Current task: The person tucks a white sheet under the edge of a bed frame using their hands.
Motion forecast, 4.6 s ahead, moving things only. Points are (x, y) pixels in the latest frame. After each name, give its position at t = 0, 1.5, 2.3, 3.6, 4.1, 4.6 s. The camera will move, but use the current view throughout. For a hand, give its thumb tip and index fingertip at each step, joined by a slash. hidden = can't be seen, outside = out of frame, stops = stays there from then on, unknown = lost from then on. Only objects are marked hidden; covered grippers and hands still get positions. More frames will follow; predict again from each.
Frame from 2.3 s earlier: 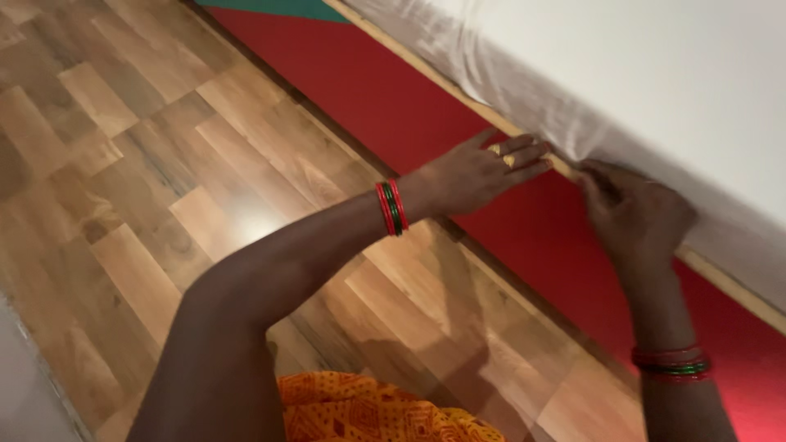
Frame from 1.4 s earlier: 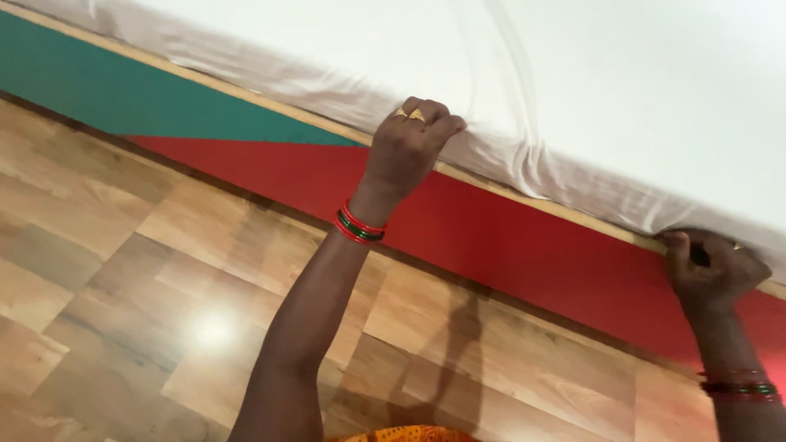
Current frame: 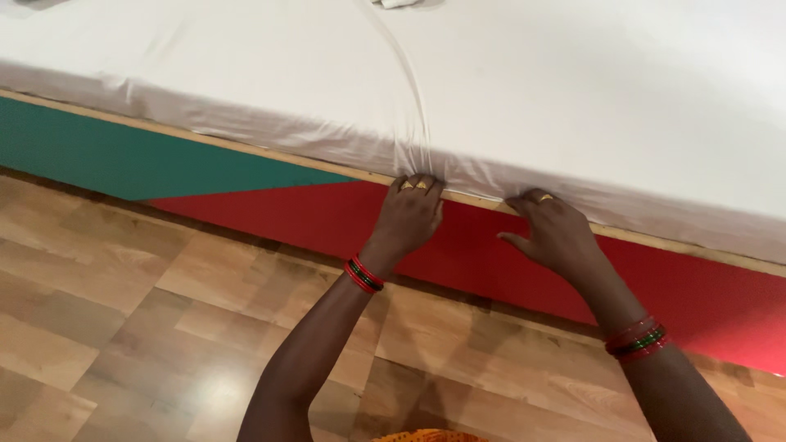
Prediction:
white bed sheet: (467, 92) (463, 88) (516, 101) (532, 100) (511, 90) (493, 81)
left hand: (441, 204)/(439, 185) (475, 216)/(476, 215) (507, 253)/(502, 232) (462, 237)/(450, 212) (473, 230)/(473, 208) (429, 205)/(437, 186)
right hand: (501, 237)/(510, 201) (486, 230)/(498, 204) (535, 268)/(546, 232) (508, 276)/(523, 222) (519, 245)/(525, 210) (515, 242)/(513, 200)

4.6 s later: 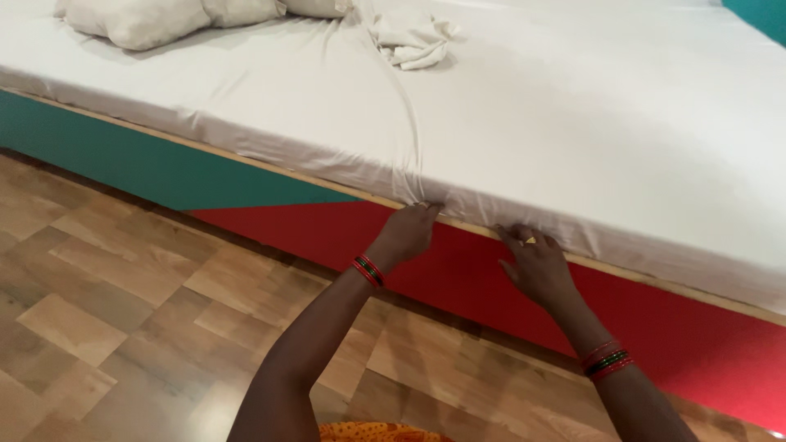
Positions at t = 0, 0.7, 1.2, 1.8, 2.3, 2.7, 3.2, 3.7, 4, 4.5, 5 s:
white bed sheet: (485, 123) (491, 132) (465, 129) (466, 125) (453, 119) (443, 127) (476, 123) (467, 125) (460, 127) (464, 137) (461, 135)
left hand: (427, 224)/(436, 209) (419, 225)/(434, 209) (395, 179)/(389, 174) (384, 185)/(379, 182) (361, 158)/(355, 147) (331, 151)/(328, 153) (390, 202)/(389, 193) (414, 209)/(411, 198) (418, 206)/(404, 203) (450, 231)/(445, 222) (454, 239)/(442, 225)
right hand: (499, 263)/(498, 225) (503, 269)/(503, 242) (471, 261)/(469, 216) (472, 263)/(469, 218) (471, 221)/(472, 184) (461, 222)/(457, 187) (486, 253)/(482, 215) (485, 248)/(486, 222) (479, 255)/(482, 222) (484, 269)/(485, 238) (473, 281)/(476, 227)

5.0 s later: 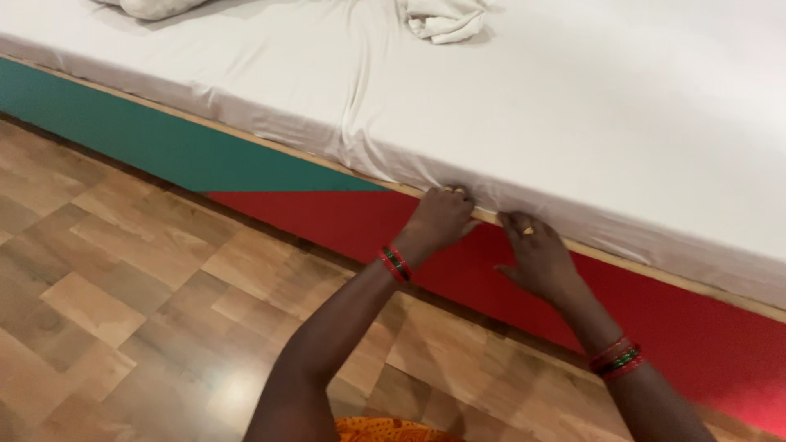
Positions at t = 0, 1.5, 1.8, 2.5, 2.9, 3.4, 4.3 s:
white bed sheet: (485, 110) (486, 110) (478, 113) (492, 115) (500, 118) (509, 121) (531, 122)
left hand: (477, 224)/(464, 208) (501, 237)/(488, 217) (509, 242)/(484, 219) (545, 232)/(544, 224) (554, 240)/(547, 227) (578, 271)/(588, 242) (585, 268)/(594, 239)
right hand: (497, 268)/(501, 210) (521, 269)/(518, 221) (569, 270)/(571, 238) (595, 261)/(587, 244) (596, 281)/(607, 244) (600, 285)/(592, 259) (625, 284)/(639, 255)

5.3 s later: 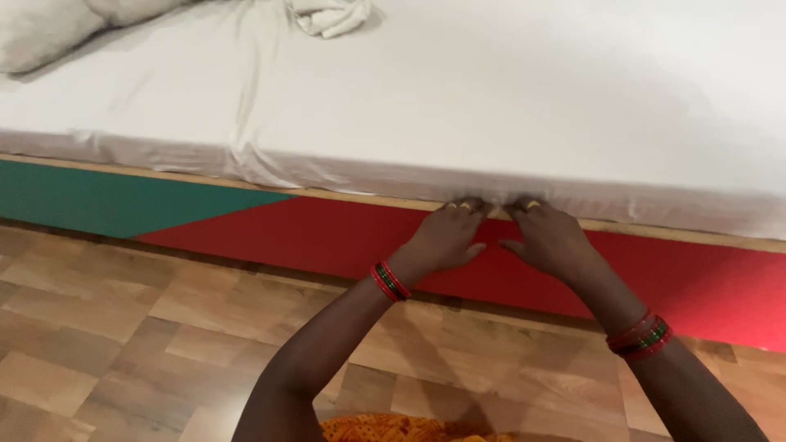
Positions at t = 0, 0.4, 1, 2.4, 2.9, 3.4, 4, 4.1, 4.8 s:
white bed sheet: (424, 104) (434, 103) (415, 97) (373, 89) (369, 92) (381, 94) (372, 91) (372, 91) (344, 101)
left hand: (483, 249)/(485, 208) (456, 223)/(453, 198) (459, 233)/(455, 196) (353, 196)/(348, 169) (349, 191)/(351, 174) (352, 195)/(345, 171) (322, 185)/(321, 170) (318, 183)/(316, 168) (281, 187)/(284, 172)
right hand: (500, 244)/(508, 204) (496, 237)/(493, 207) (481, 235)/(489, 202) (403, 229)/(393, 180) (391, 222)/(381, 177) (388, 220)/(386, 179) (370, 214)/(365, 179) (366, 213)/(361, 176) (333, 227)/(340, 173)

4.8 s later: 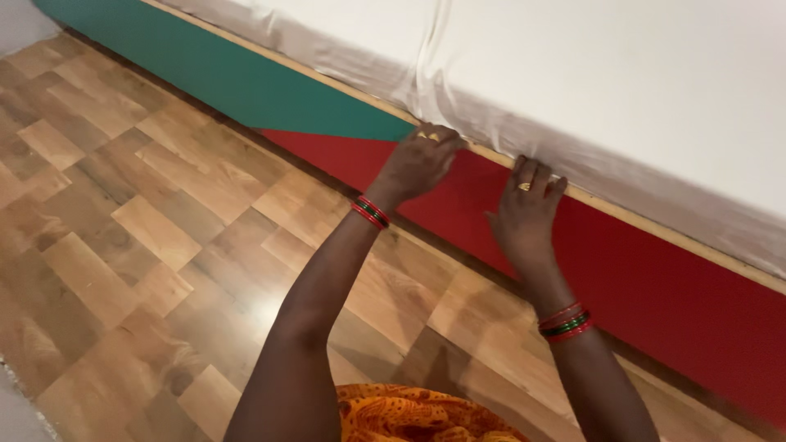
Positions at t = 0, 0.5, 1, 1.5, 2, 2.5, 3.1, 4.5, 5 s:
white bed sheet: (571, 74) (572, 87) (568, 95) (567, 122) (570, 117) (552, 90) (565, 109) (602, 83) (619, 76)
left hand: (450, 156)/(459, 140) (420, 141)/(435, 118) (425, 125)/(431, 113) (397, 72)/(392, 85) (431, 116)/(434, 109) (438, 127)/(440, 113) (477, 158)/(479, 142) (592, 218)/(590, 191) (606, 196)/(595, 193)
right hand: (487, 214)/(525, 157) (469, 181)/(474, 134) (479, 174)/(478, 145) (482, 161)/(485, 126) (478, 155)/(481, 140) (518, 193)/(527, 154) (557, 233)/(569, 184) (642, 256)/(654, 219) (656, 267)/(668, 220)

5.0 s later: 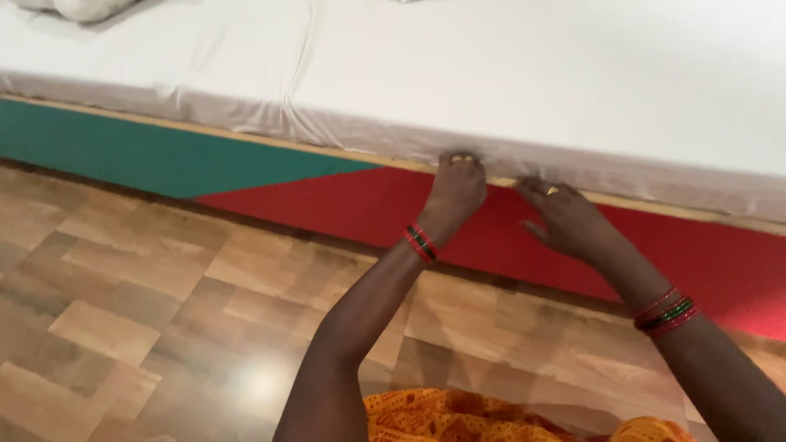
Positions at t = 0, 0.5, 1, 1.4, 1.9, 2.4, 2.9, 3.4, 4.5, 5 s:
white bed sheet: (448, 76) (462, 80) (477, 80) (490, 81) (492, 82) (499, 86) (527, 74) (526, 74) (541, 86) (516, 96)
left hand: (475, 176)/(467, 176) (494, 189)/(483, 178) (503, 203)/(496, 191) (540, 207)/(526, 190) (542, 216)/(535, 194) (578, 201)/(578, 189) (574, 219)/(574, 195) (593, 224)/(601, 195) (642, 227)/(657, 190) (624, 209)/(636, 186)
right hand: (523, 224)/(520, 183) (559, 221)/(559, 185) (597, 221)/(595, 198) (603, 224)/(596, 198) (625, 232)/(620, 201) (607, 231)/(607, 195) (637, 229)/(636, 195) (633, 229)/(635, 200) (659, 228)/(664, 205) (682, 226)/(694, 179)

